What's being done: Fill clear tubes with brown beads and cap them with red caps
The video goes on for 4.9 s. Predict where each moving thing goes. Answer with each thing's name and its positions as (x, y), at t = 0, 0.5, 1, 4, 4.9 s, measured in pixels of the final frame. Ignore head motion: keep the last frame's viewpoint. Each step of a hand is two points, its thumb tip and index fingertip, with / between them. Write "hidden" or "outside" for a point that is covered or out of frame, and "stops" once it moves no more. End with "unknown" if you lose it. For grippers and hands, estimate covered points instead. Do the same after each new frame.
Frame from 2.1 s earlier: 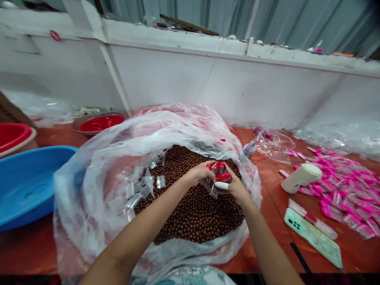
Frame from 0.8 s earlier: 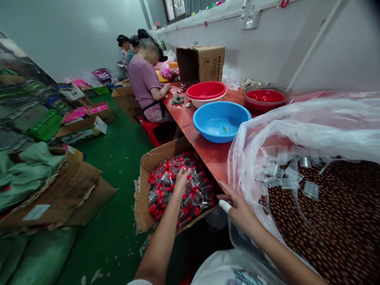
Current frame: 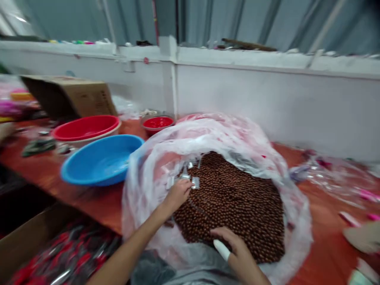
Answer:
large translucent plastic bag of brown beads: (214, 194) (195, 175) (206, 164) (217, 162) (217, 162)
handful of red caps: hidden hidden hidden (237, 115) (247, 179)
left hand: (190, 189)/(197, 186) (196, 183)/(202, 182) (218, 157)/(224, 155) (238, 124)/(240, 120) (247, 194)/(248, 169)
right hand: (221, 241)/(212, 230) (271, 179)/(262, 166) (266, 162)/(260, 152) unknown

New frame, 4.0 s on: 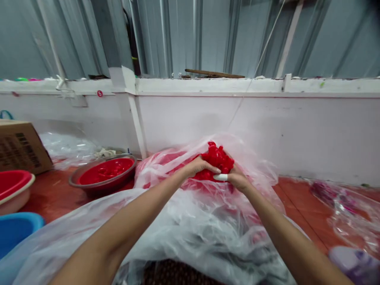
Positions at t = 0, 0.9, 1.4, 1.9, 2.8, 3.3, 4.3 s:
large translucent plastic bag of brown beads: (172, 241) (172, 241) (172, 241) (172, 241) outside outside outside
handful of red caps: (217, 159) outside outside outside outside stops
left hand: (221, 173)/(224, 164) outside outside outside (205, 271)/(221, 260) (203, 251)/(213, 250) (201, 203)/(208, 193)

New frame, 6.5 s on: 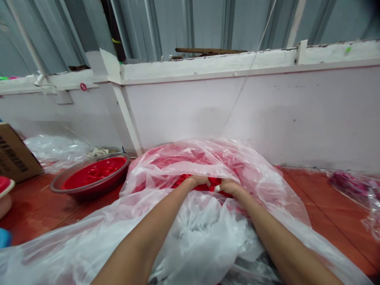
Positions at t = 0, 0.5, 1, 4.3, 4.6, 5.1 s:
handful of red caps: (211, 184) (232, 160) outside hidden hidden hidden
left hand: (211, 189)/(213, 188) (229, 180)/(241, 164) outside outside unknown

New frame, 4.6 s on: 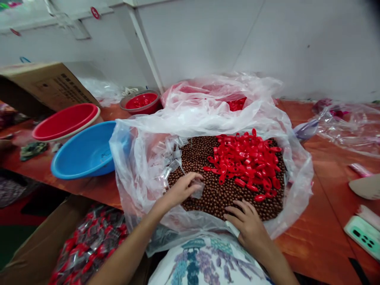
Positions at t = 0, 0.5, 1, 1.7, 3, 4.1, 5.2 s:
clear plastic tube: (197, 190) (196, 197) (218, 196) (220, 193) (219, 196) (218, 199) (214, 207)
red flip cap: hidden hidden hidden hidden (225, 188) (223, 191) (216, 198)
left hand: (199, 186)/(202, 180) (197, 197)/(204, 192) (221, 200)/(221, 194) (220, 198)/(222, 188) (220, 199)/(222, 190) (220, 199)/(220, 189) (214, 190)/(222, 186)
right hand: (244, 227)/(224, 216) (243, 223)/(225, 211) (247, 204)/(237, 193) (244, 190)/(235, 179) (233, 197)/(227, 182) (238, 196)/(237, 185) (217, 215)/(218, 191)

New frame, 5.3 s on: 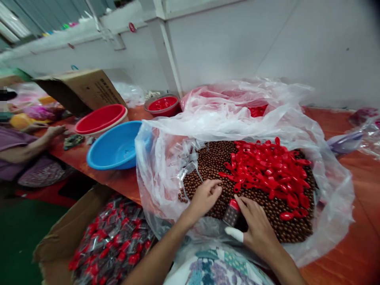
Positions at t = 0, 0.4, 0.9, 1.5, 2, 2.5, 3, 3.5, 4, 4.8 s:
clear plastic tube: (230, 215) (223, 205) stops
red flip cap: (235, 204) (231, 215) (231, 215) (231, 215) (231, 215) (231, 215) hidden hidden hidden hidden
clear plastic tube: hidden (192, 164) (214, 183) (237, 198) (246, 201) (245, 202) (248, 210) (245, 207) (242, 207) (241, 211)
red flip cap: hidden hidden (265, 199) (259, 214) (275, 206) (265, 203) (260, 204) (252, 201) (248, 202) (243, 201)
left hand: (220, 189)/(224, 183) (191, 170)/(193, 162) (217, 181)/(218, 178) (240, 197)/(238, 192) (246, 200)/(241, 195) (244, 207)/(246, 201) (248, 215)/(249, 210) (246, 212)/(245, 206) (244, 213)/(242, 205) (240, 192)/(251, 206)
right hand: (236, 226)/(237, 198) (247, 197)/(231, 185) (265, 205)/(263, 194) (279, 232)/(262, 212) (282, 217)/(277, 205) (267, 208)/(267, 193) (269, 207)/(275, 210) (265, 215)/(256, 203) (270, 225)/(253, 203) (246, 220)/(250, 199)

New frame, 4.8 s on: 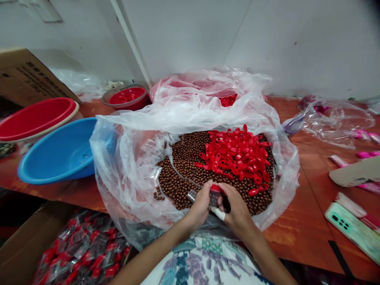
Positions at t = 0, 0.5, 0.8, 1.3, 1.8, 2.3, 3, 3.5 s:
clear plastic tube: (214, 199) (207, 194) (208, 198) (212, 203) (210, 198) (214, 202) (213, 207) (215, 204)
red flip cap: (216, 188) (210, 183) (211, 188) (216, 195) (213, 187) (218, 191) (215, 197) (218, 196)
left hand: (212, 181)/(223, 191) (204, 177)/(215, 189) (203, 180)/(217, 193) (213, 184)/(219, 201) (204, 178)/(221, 193) (209, 183)/(222, 202) (211, 188)/(219, 207) (220, 202)/(224, 195)
right hand: (219, 205)/(221, 186) (237, 202)/(222, 194) (234, 198)/(225, 191) (220, 206)/(213, 190) (230, 203)/(230, 191) (213, 210)/(222, 184) (215, 210)/(216, 191) (221, 208)/(220, 189)

